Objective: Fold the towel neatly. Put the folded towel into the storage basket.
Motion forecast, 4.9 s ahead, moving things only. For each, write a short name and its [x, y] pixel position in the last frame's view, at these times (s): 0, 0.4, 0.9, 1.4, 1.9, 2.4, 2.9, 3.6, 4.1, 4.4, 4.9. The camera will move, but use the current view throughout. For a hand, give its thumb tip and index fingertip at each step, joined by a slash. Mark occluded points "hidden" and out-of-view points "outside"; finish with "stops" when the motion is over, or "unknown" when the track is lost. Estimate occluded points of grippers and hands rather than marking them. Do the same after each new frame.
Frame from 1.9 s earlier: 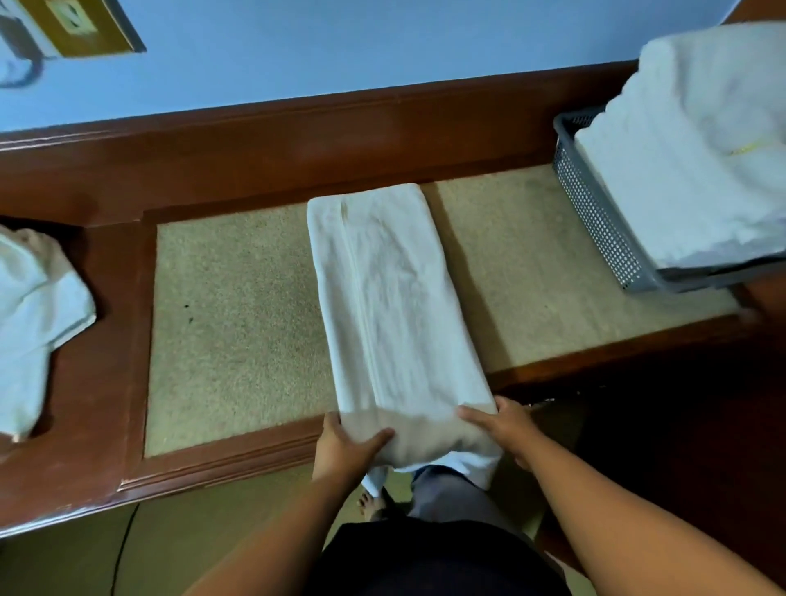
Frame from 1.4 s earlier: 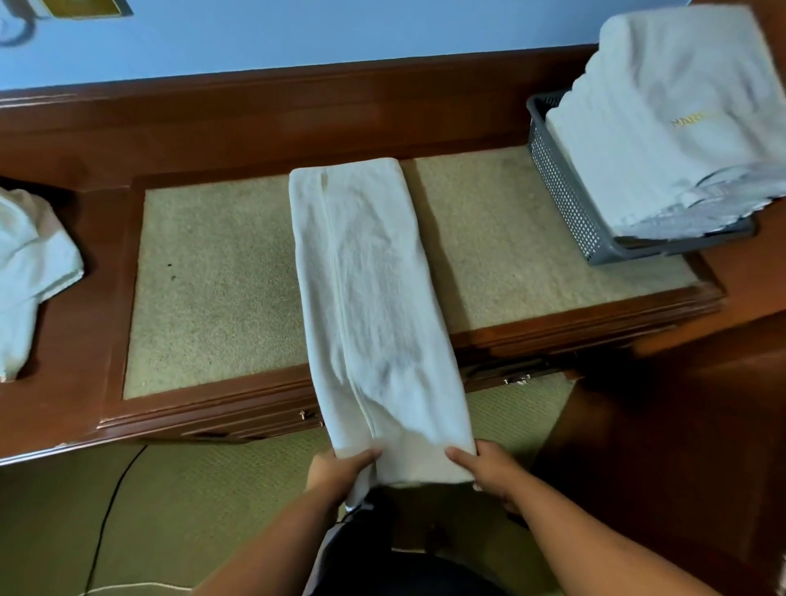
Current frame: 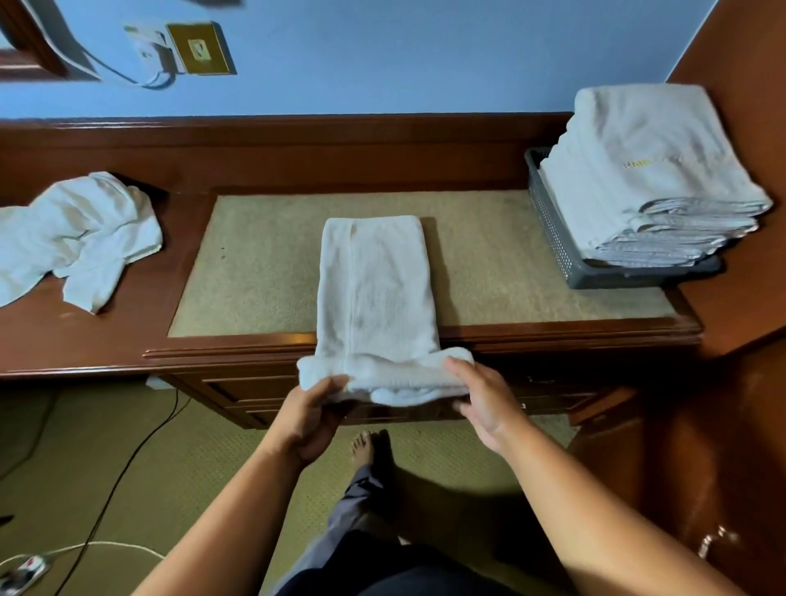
white hotel towel with gold lettering: [379, 320] [365, 213] [362, 211] [363, 213] [361, 212] [335, 86] [352, 203] [353, 183] [448, 76] outside [718, 68]
left hand: [347, 381]/[355, 371] [342, 234]/[344, 232] [348, 224]/[349, 228] [336, 207]/[341, 223] [343, 218]/[339, 222] [310, 175]/[305, 167] [315, 273]/[305, 278] [331, 237]/[333, 244] [402, 125]/[417, 134] [610, 2]/outside [685, 147]/[686, 145]
right hand: [445, 361]/[434, 364] [429, 214]/[422, 219] [412, 210]/[408, 225] [408, 200]/[401, 217] [395, 212]/[403, 223] [408, 188]/[414, 168] [404, 274]/[412, 271] [387, 244]/[393, 247] [495, 161]/[488, 162] [745, 15]/outside [750, 163]/[770, 158]

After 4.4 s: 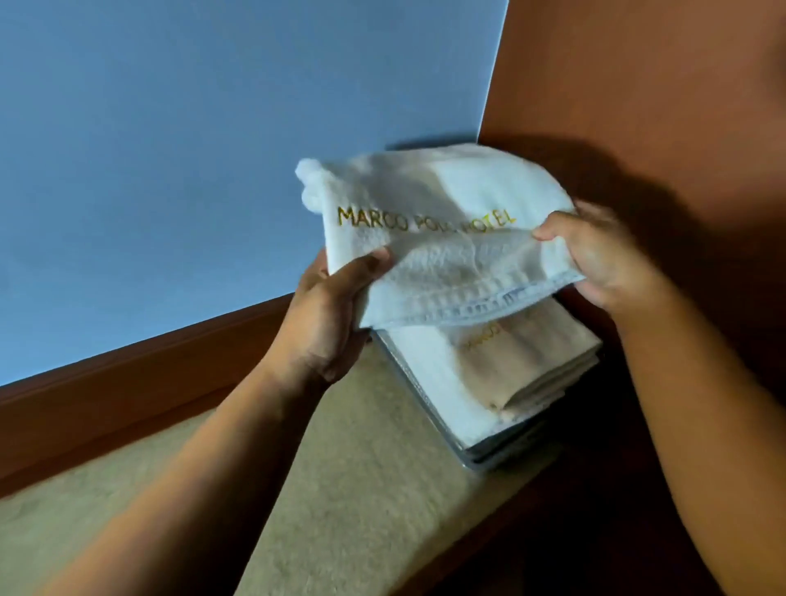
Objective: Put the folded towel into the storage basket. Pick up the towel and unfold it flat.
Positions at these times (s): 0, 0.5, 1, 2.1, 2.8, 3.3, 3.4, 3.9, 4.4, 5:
white hotel towel with gold lettering: [445, 234] [502, 282] [510, 295] [502, 302] stops
left hand: [390, 263]/[397, 237] [525, 337]/[522, 326] [518, 301]/[501, 265] outside/[135, 554] unknown
right hand: [534, 237]/[521, 215] [574, 308]/[584, 296] [534, 305]/[539, 284] [232, 480]/[247, 432] outside outside outside outside unknown

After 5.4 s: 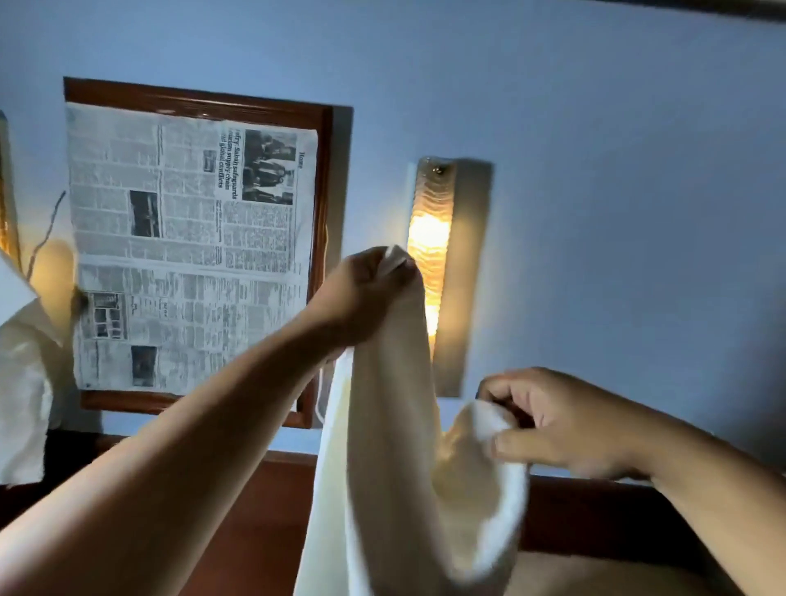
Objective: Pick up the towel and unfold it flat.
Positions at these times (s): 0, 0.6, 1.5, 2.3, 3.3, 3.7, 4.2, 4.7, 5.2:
white hotel towel: [399, 467] outside outside outside outside outside outside outside outside
left hand: [411, 265]/[411, 288] outside outside outside outside outside outside outside outside
right hand: [489, 445]/[493, 437] outside outside outside outside outside outside outside outside

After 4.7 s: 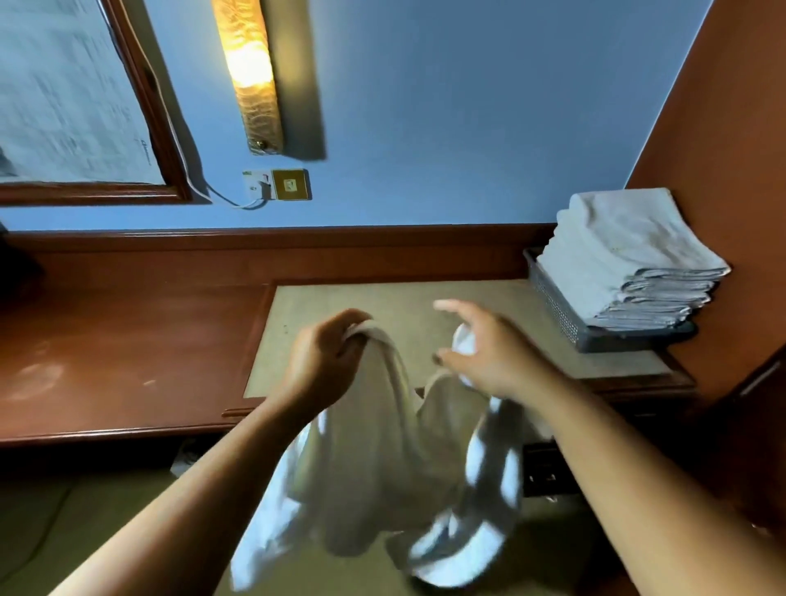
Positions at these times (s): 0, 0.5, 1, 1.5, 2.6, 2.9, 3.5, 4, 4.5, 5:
white hotel towel: [387, 467] [359, 414] [319, 411] [343, 412] [447, 388] [434, 385] [410, 374] [419, 380] [467, 372] [475, 395]
left hand: [360, 331]/[373, 327] [253, 373]/[258, 379] [280, 316]/[281, 327] [372, 311]/[378, 312] [443, 311]/[434, 316] [455, 308]/[444, 312] [385, 251]/[378, 251] [401, 291]/[432, 287] [455, 305]/[466, 294] [473, 334]/[460, 342]
right hand: [429, 356]/[432, 309] [393, 289]/[392, 300] [392, 338]/[383, 333] [389, 318]/[395, 295] [455, 320]/[455, 323] [460, 316]/[455, 332] [443, 371]/[454, 377] [440, 380]/[454, 344] [488, 294]/[474, 297] [511, 313]/[502, 288]

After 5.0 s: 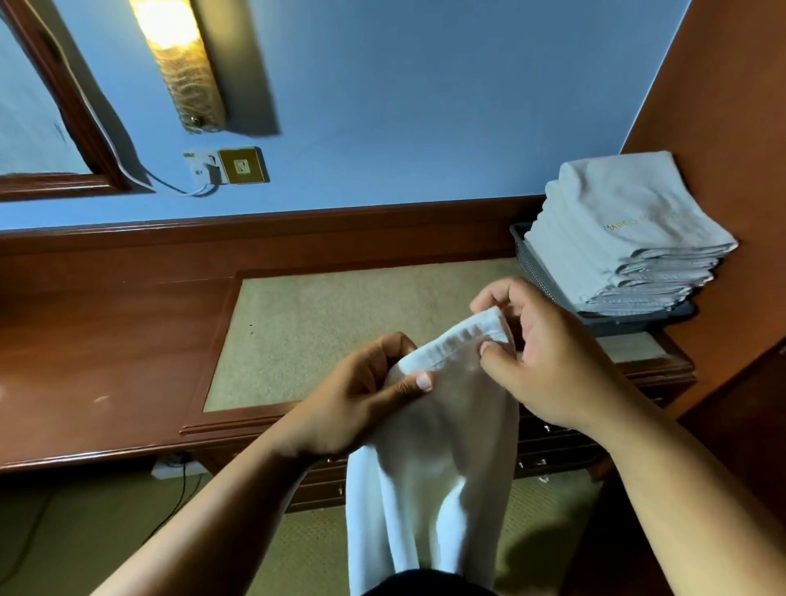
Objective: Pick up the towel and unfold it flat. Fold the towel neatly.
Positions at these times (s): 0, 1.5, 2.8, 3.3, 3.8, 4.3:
white hotel towel: [432, 461] [475, 507] [358, 472] [351, 446] [326, 336] [330, 358]
left hand: [430, 377]/[416, 383] [475, 452]/[465, 451] [146, 472]/[156, 453] [145, 433]/[128, 424] [170, 269]/[171, 261] [282, 303]/[271, 288]
right hand: [480, 345]/[466, 315] [447, 386]/[478, 388] [526, 368]/[533, 369] [507, 372]/[512, 376] [455, 236]/[459, 233] [426, 309]/[437, 296]

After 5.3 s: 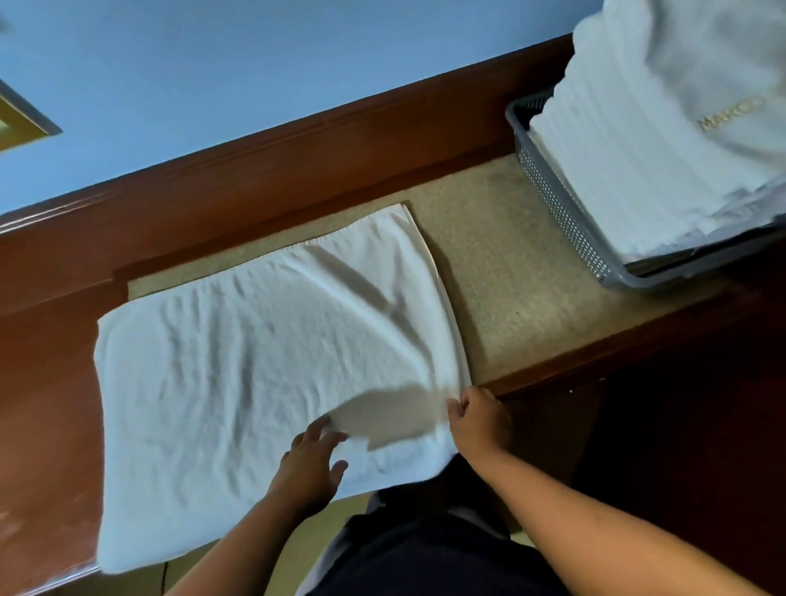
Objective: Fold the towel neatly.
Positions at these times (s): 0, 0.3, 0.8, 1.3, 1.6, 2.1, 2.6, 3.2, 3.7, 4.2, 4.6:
white hotel towel: [282, 387] [284, 386] [276, 381] [289, 367] [293, 367] [304, 368] [306, 365] [318, 367] [318, 373] [315, 373] [310, 357]
left hand: [345, 459]/[346, 430] [346, 458]/[349, 430] [338, 459]/[346, 433] [350, 452]/[350, 429] [359, 454]/[359, 430] [372, 449]/[386, 411] [378, 458]/[391, 411] [374, 451]/[387, 416] [383, 446]/[388, 418] [402, 439]/[397, 417] [429, 421]/[433, 398]
right hand: [450, 400]/[462, 412] [428, 418]/[422, 412] [481, 436]/[474, 422] [482, 462]/[471, 450] [474, 460]/[478, 454] [508, 494]/[509, 475] [482, 465]/[476, 447] [470, 460]/[464, 455] [549, 501]/[537, 505] [569, 507]/[563, 515] [511, 425]/[513, 416]

